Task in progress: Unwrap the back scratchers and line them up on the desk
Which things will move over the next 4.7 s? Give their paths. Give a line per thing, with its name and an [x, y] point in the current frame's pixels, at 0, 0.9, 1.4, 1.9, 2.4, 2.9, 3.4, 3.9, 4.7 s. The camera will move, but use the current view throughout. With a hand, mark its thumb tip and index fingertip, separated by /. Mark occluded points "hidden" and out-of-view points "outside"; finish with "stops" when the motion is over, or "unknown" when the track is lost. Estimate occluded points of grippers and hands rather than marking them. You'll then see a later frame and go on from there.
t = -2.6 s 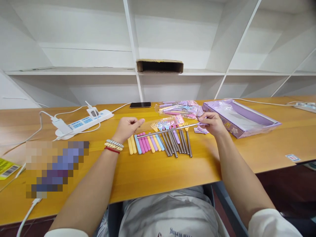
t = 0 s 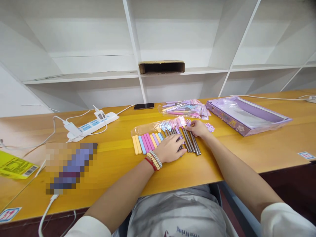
purple handle grip: [178, 132] [178, 132] [184, 137] [195, 170] [166, 172] [128, 148] stops
clear plastic wrapper with pink header: [160, 126] [160, 126] [160, 126] [160, 126] [160, 126] [160, 126] [160, 126] [157, 117] [165, 145]
left hand: [186, 150]/[185, 143] [186, 146]/[181, 127] [185, 143]/[182, 127] [201, 179]/[196, 148] [164, 174]/[170, 165] [122, 154]/[134, 146] [132, 124]/[132, 122] [141, 122]/[139, 123] [146, 125]/[159, 140]
right hand: [184, 128]/[189, 128] [188, 126]/[189, 128] [188, 127]/[189, 128] [188, 126]/[190, 128] [188, 128]/[190, 129] [187, 129]/[189, 130] [183, 124]/[186, 120] [181, 124]/[183, 116] [183, 124]/[183, 126]

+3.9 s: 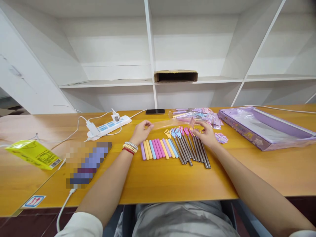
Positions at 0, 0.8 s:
clear plastic wrapper with pink header: [171, 123] [183, 152]
left hand: [153, 126]/[152, 127] [160, 130]/[171, 146]
right hand: [193, 131]/[195, 123] [196, 132]/[196, 134]

